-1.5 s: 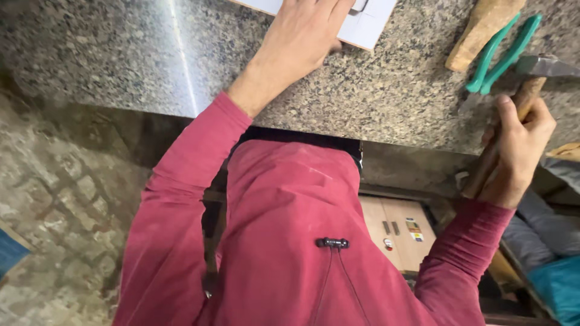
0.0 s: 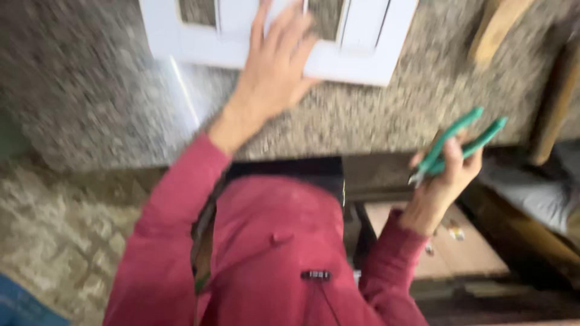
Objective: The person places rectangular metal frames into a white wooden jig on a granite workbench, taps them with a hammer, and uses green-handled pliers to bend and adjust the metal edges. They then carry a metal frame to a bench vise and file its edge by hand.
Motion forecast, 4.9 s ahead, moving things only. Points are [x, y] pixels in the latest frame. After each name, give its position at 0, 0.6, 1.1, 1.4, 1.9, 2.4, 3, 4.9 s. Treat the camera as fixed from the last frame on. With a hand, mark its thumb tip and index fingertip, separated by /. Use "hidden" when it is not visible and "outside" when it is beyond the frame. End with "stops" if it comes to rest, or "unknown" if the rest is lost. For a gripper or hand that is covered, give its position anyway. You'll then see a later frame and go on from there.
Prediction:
white wooden jig with metal frames: [281, 27] outside outside outside outside outside [276, 26] [293, 35]
green-handled pliers: [449, 149] [482, 126] [510, 134] [525, 127] [508, 141] [477, 172] [464, 170] [432, 95]
left hand: [319, 79]/[311, 40] [404, 44]/outside unknown
right hand: [452, 143]/[459, 139] [491, 116]/[488, 119] [528, 125]/[523, 126] [543, 118]/[539, 119] [513, 133]/[514, 133] [478, 163]/[462, 161] [490, 174]/[454, 175] [477, 136]/[447, 93]

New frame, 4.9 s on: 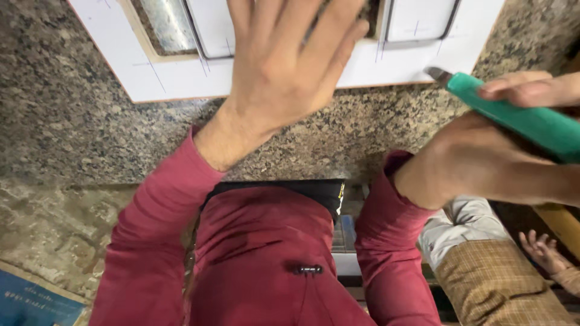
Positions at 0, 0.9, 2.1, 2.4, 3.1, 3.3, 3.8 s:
white wooden jig with metal frames: [299, 18] outside outside outside outside outside outside
green-handled pliers: [503, 109] [486, 97] [455, 131] [457, 137] [497, 103] [492, 103] [479, 101]
left hand: [339, 34]/outside [354, 26]/outside [348, 59]/[342, 57] [346, 61]/[342, 58] [336, 58]/[340, 50] stops
right hand: [574, 190]/[534, 115] outside outside/[561, 176] outside/[559, 183] outside outside outside

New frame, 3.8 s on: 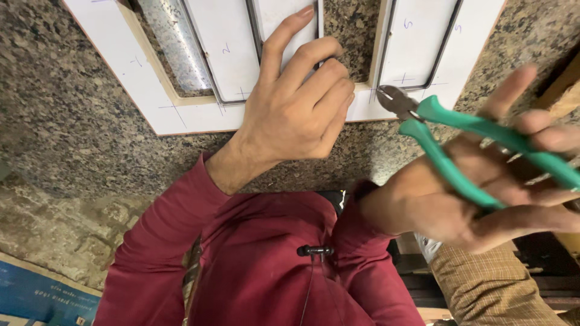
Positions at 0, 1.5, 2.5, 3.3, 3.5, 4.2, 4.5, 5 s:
white wooden jig with metal frames: [288, 25] [290, 27] [288, 23] [295, 37] [291, 39] [292, 36] stops
green-handled pliers: [458, 140] [480, 113] [480, 100] [507, 130] [502, 144] [480, 140] [460, 134] [453, 140]
left hand: [335, 97]/[337, 87] [322, 98]/[334, 85] [322, 95]/[333, 83] [335, 108]/[368, 81] [344, 112]/[371, 82] [335, 96]/[362, 74] [341, 104]/[359, 80] [344, 104]/[360, 84]
right hand: [579, 231]/[550, 175] outside outside/[579, 80] outside [564, 217]/outside outside [575, 199]/[559, 139] [567, 216]/[532, 168]

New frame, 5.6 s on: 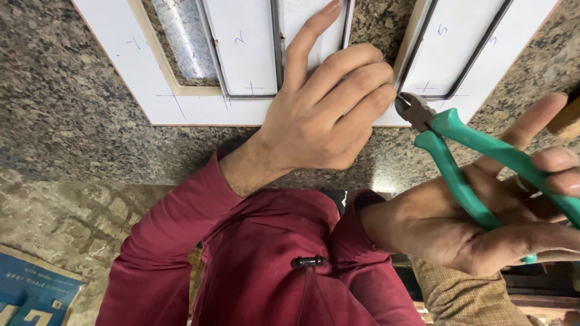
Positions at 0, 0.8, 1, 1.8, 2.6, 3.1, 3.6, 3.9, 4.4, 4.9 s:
green-handled pliers: [467, 158] [500, 160] [485, 162] [489, 155] [499, 152] [498, 139] [488, 136] [486, 133] [480, 133] [496, 127]
left hand: [361, 103]/[379, 90] [353, 105]/[376, 88] [353, 104]/[378, 87] [353, 105]/[376, 87] [363, 104]/[393, 91] [357, 112]/[387, 91] [356, 112]/[383, 92] [360, 109]/[385, 92] [358, 103]/[364, 94] [353, 102]/[360, 93]
right hand: [535, 235]/[564, 203] outside outside outside outside outside outside outside/[562, 155] outside/[556, 165] outside

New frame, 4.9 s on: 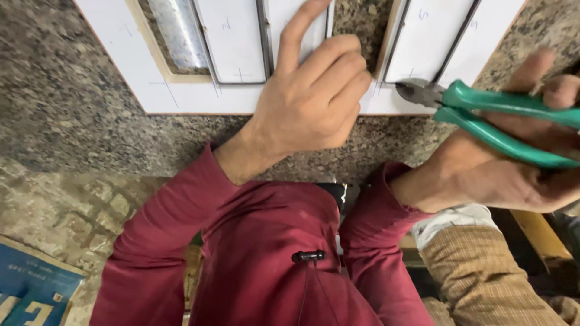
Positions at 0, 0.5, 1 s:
right hand: outside outside/[561, 131] outside

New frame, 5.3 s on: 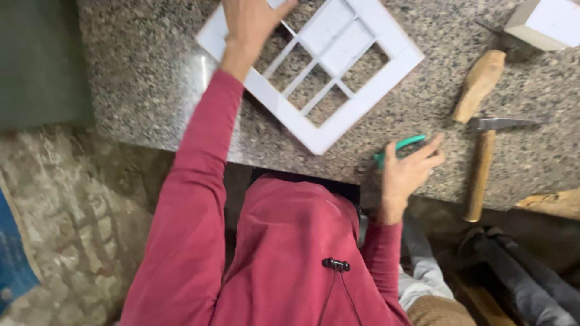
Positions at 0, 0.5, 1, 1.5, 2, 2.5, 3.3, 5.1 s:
white wooden jig with metal frames: hidden [368, 71] [365, 45] [346, 38] [343, 31] [337, 39] [336, 47] [340, 67]
green-handled pliers: [394, 151] [424, 173] [377, 56] [369, 52] [340, 29] [351, 35] [343, 31] [361, 38]
right hand: [390, 143]/[444, 135] [437, 163]/[461, 141] [424, 52]/[424, 37] [429, 45]/[431, 20] [371, 36]/[375, 1] [390, 34]/[388, 8] [394, 13]/[376, 21] [412, 45]/[399, 29]

